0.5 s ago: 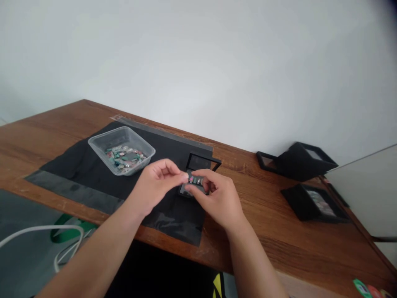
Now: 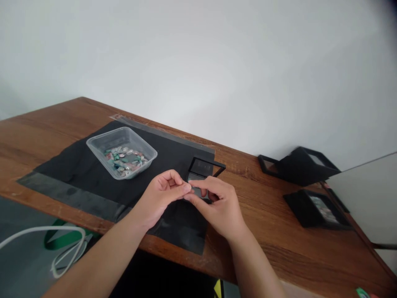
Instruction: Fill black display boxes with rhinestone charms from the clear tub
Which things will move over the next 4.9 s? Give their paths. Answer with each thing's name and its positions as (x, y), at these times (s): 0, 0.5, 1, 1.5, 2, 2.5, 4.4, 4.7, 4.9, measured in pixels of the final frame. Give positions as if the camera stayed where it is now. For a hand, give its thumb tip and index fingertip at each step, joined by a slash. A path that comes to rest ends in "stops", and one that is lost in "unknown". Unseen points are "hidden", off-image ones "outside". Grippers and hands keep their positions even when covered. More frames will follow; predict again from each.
clear plastic tub: (122, 152) (122, 152) (122, 152) (122, 152) (122, 152) (122, 152) (122, 152) (100, 150) (109, 151)
left hand: (192, 185)/(179, 186) (190, 187)/(179, 189) (178, 176)/(176, 176) (187, 192)/(190, 185) (187, 191)/(191, 190) (186, 191)/(191, 187) (116, 142)/(116, 143) (98, 148)/(90, 138) (106, 162)/(104, 161)
right hand: (188, 193)/(187, 186) (189, 195)/(185, 187) (195, 189)/(196, 183) (195, 196)/(195, 192) (193, 195)/(194, 192) (197, 194)/(191, 194) (198, 186)/(198, 186) stops

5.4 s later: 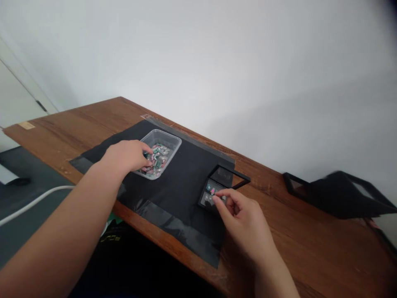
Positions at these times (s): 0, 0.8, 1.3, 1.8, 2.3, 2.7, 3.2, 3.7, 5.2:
pink rhinestone charm: hidden (157, 148) (164, 154) (199, 180) (210, 203) (207, 204) (220, 198) (218, 203) (214, 201)
left hand: (150, 163)/(151, 154) (156, 149)/(154, 152) (161, 151)/(161, 153) (199, 175)/(195, 179) (211, 197)/(212, 203) (208, 199)/(207, 203) (206, 204)/(205, 196) (206, 206)/(205, 198) (185, 176)/(182, 156)
right hand: (215, 198)/(215, 198) (214, 199)/(213, 199) (214, 199)/(212, 199) (214, 202)/(213, 199) (211, 207)/(209, 200) (208, 207)/(206, 206) (221, 201)/(221, 201) (222, 207)/(219, 206) (227, 195)/(223, 193)

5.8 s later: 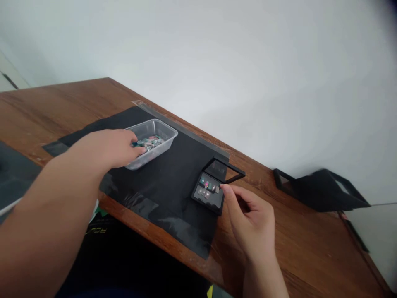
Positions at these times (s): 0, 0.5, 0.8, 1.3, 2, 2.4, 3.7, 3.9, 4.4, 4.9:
small pale rhinestone charm: hidden hidden (143, 143) (144, 137) (218, 201) (212, 199) (219, 188) (220, 186) (160, 127) hidden
right hand: (224, 188)/(219, 188) (245, 186)/(226, 186) (244, 186)/(230, 182) (235, 186)/(236, 177) (221, 193)/(217, 189) (212, 200)/(204, 196) (219, 190)/(215, 192) (221, 188)/(217, 189) (163, 129)/(164, 134) (213, 161)/(209, 159)

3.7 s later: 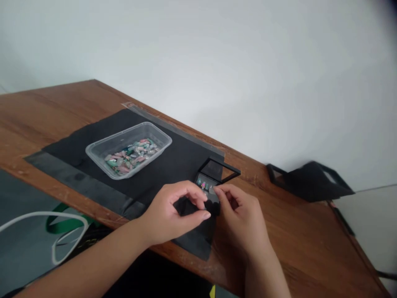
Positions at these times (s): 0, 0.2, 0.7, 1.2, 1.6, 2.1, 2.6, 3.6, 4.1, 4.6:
small pale rhinestone charm: (215, 189) (216, 187) (152, 133) hidden hidden hidden hidden hidden hidden hidden
left hand: (206, 213)/(205, 203) (204, 211)/(206, 206) (207, 211)/(206, 211) (190, 181)/(192, 175) (197, 189)/(199, 177) (200, 193)/(203, 182) (198, 193)/(205, 184) (186, 172)/(193, 179) (187, 177)/(194, 188) (180, 173)/(186, 176)
right hand: (216, 191)/(212, 193) (217, 189)/(213, 190) (155, 136)/(157, 139) (208, 164)/(204, 162) (200, 210)/(198, 194) (201, 206)/(198, 196) (200, 205)/(196, 194) (212, 205)/(213, 198) (209, 204)/(209, 195) (207, 203)/(209, 196)

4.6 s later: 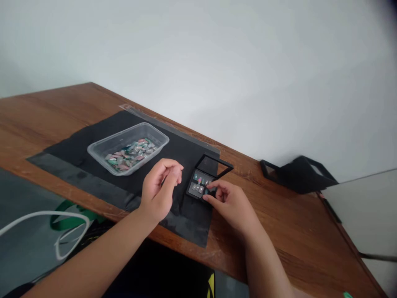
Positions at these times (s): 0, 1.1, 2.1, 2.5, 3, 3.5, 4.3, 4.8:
left hand: (177, 167)/(183, 170) (139, 156)/(139, 157) (152, 155)/(149, 153) (147, 158)/(147, 159) unknown
right hand: (205, 196)/(206, 190) (213, 185)/(213, 185) (215, 185)/(215, 187) (217, 185)/(217, 188) (218, 186)/(217, 188) (218, 187)/(217, 189) (211, 199)/(212, 190) (211, 197)/(209, 194)

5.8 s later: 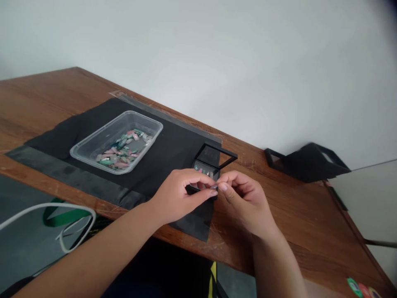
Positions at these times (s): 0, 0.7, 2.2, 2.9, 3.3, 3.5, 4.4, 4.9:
left hand: (216, 191)/(217, 190) (215, 192)/(214, 193) (209, 184)/(213, 177) (210, 184)/(216, 175) (213, 193)/(222, 180) (213, 192)/(221, 182) (213, 193)/(220, 180) (213, 185)/(213, 177)
right hand: (219, 184)/(216, 187) (218, 183)/(217, 186) (213, 184)/(211, 188) (212, 188)/(210, 189) (217, 191)/(214, 192) (217, 189)/(213, 193) (227, 175)/(225, 184) (245, 168)/(240, 176)

